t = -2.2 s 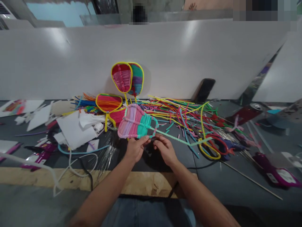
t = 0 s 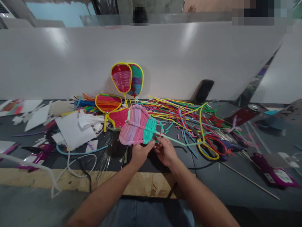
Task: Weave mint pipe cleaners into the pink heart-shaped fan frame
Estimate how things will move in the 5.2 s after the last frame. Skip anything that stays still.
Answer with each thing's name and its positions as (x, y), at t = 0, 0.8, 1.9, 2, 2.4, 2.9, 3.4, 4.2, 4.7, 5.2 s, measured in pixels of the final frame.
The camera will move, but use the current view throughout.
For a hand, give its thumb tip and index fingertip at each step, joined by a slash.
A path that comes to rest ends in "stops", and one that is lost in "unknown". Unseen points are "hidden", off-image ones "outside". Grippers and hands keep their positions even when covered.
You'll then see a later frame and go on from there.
pink and mint heart-shaped fan: (139, 127) (136, 124) (136, 124) (137, 125) (133, 125) (139, 124) (150, 123) (149, 123) (150, 125) (149, 125)
left hand: (154, 141)/(154, 142) (148, 136)/(145, 135) (150, 136)/(148, 133) (152, 138)/(150, 135) (147, 135)/(145, 132) (152, 138)/(149, 135) (152, 139)/(149, 144) (152, 141)/(154, 134) (150, 139)/(151, 136) (149, 138)/(150, 135)
right hand: (157, 137)/(157, 137) (156, 136)/(156, 138) (155, 139)/(155, 138) (156, 137)/(158, 138) (154, 140)/(155, 139) (156, 137)/(156, 138) (160, 135)/(159, 137) (156, 139)/(154, 137) stops

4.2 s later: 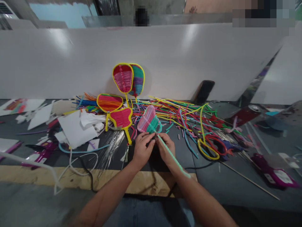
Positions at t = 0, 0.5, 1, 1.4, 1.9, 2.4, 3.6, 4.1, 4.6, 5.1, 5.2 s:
pink and mint heart-shaped fan: (150, 122) (151, 125) (150, 125) (151, 125) (144, 122) (147, 123) (147, 122) (162, 119) (153, 118) (149, 121) (149, 120)
left hand: (153, 140)/(155, 134) (150, 138)/(152, 136) (150, 137)/(151, 135) (150, 139)/(153, 135) (151, 136)/(152, 137) (152, 137)/(153, 137) (151, 139)/(154, 140) (150, 135)/(148, 134) (152, 136)/(150, 137) (149, 135)/(146, 136) (150, 136)/(147, 136)
right hand: (157, 138)/(155, 137) (154, 140)/(153, 140) (155, 139)/(154, 138) (155, 140)/(156, 139) (156, 141)/(153, 135) (158, 137)/(157, 137) (160, 136)/(157, 136) (163, 135)/(164, 135) (162, 135)/(158, 135) (157, 139)/(158, 134) (156, 141)/(155, 136)

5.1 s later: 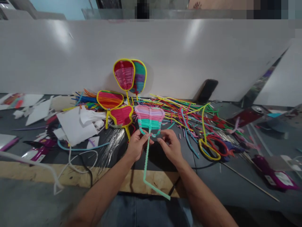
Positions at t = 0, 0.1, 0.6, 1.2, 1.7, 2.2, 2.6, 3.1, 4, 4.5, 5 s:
pink and mint heart-shaped fan: (150, 119) (151, 119) (156, 118) (159, 116) (163, 117) (165, 119) (153, 118) (160, 117) (163, 118) (156, 116) (149, 140)
left hand: (150, 134)/(147, 134) (151, 135)/(148, 135) (155, 139)/(151, 137) (154, 139)/(150, 138) (153, 140)/(152, 139) (154, 142)/(153, 140) (153, 137)/(148, 135) (155, 140)/(150, 138) (154, 141)/(152, 138) (153, 136)/(148, 133) (151, 160)/(146, 156)
right hand: (158, 138)/(159, 133) (157, 140)/(156, 135) (156, 140)/(155, 140) (156, 140)/(155, 139) (157, 139)/(156, 140) (157, 139)/(156, 141) (159, 141)/(154, 140) (158, 140)/(154, 140) (158, 140)/(154, 139) (175, 133)/(173, 125) (173, 135)/(168, 130)

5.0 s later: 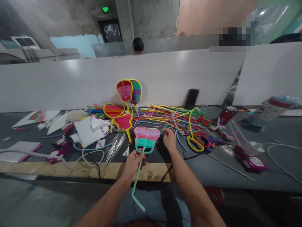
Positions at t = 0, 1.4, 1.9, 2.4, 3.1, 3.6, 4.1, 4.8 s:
pink and mint heart-shaped fan: (146, 139) (151, 146) (151, 146) (151, 146) (151, 146) (151, 146) (151, 146) (144, 133)
mint pipe cleaner: hidden hidden hidden hidden (161, 98) (201, 85) (187, 152) (196, 162)
left hand: (147, 152)/(143, 151) (133, 162)/(134, 161) unknown
right hand: (166, 135)/(162, 131) (177, 106)/(176, 105) (164, 116)/(162, 115) (165, 111)/(165, 114) (165, 98)/(163, 95) (194, 87)/(191, 83) (189, 154)/(185, 151) (198, 165)/(194, 162)

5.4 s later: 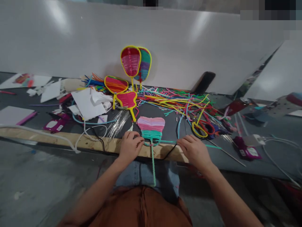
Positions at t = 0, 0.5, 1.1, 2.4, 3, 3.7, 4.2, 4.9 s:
mint pipe cleaner: (182, 144) (173, 143) (173, 138) (150, 138) (151, 139) (154, 140) (152, 140) (152, 142)
right hand: (179, 142)/(177, 144) (168, 141)/(166, 143) (167, 138)/(165, 138) (149, 141)/(146, 134) (160, 144)/(158, 140) (216, 115)/(215, 112) (167, 142)/(164, 139) (161, 137)/(159, 139)

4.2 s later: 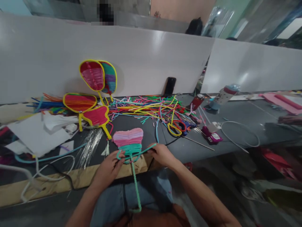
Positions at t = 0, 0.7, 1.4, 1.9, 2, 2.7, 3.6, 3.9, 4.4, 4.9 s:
pink and mint heart-shaped fan: (129, 143) (130, 145) (128, 141) (128, 139) (128, 139) (128, 140) (126, 140) (125, 134) (128, 131) (131, 131)
mint pipe cleaner: (134, 156) (133, 158) (130, 153) (130, 146) (129, 146) (129, 146) (127, 148) (123, 148) (127, 147) (128, 145)
left hand: (124, 159)/(125, 157) (124, 160)/(127, 158) (125, 152)/(126, 153) (128, 151)/(130, 151) (128, 151)/(130, 151) (130, 149)/(130, 154) (118, 147)/(118, 144) (120, 148)/(121, 149) (123, 147)/(126, 147) (127, 145)/(121, 142)
right hand: (149, 152)/(146, 151) (142, 150)/(140, 152) (137, 152)/(132, 153) (132, 148)/(129, 148) (131, 148)/(130, 147) (134, 147)/(133, 148) (142, 148)/(141, 148) (141, 142)/(141, 143) (135, 145)/(136, 145) (135, 145)/(135, 143)

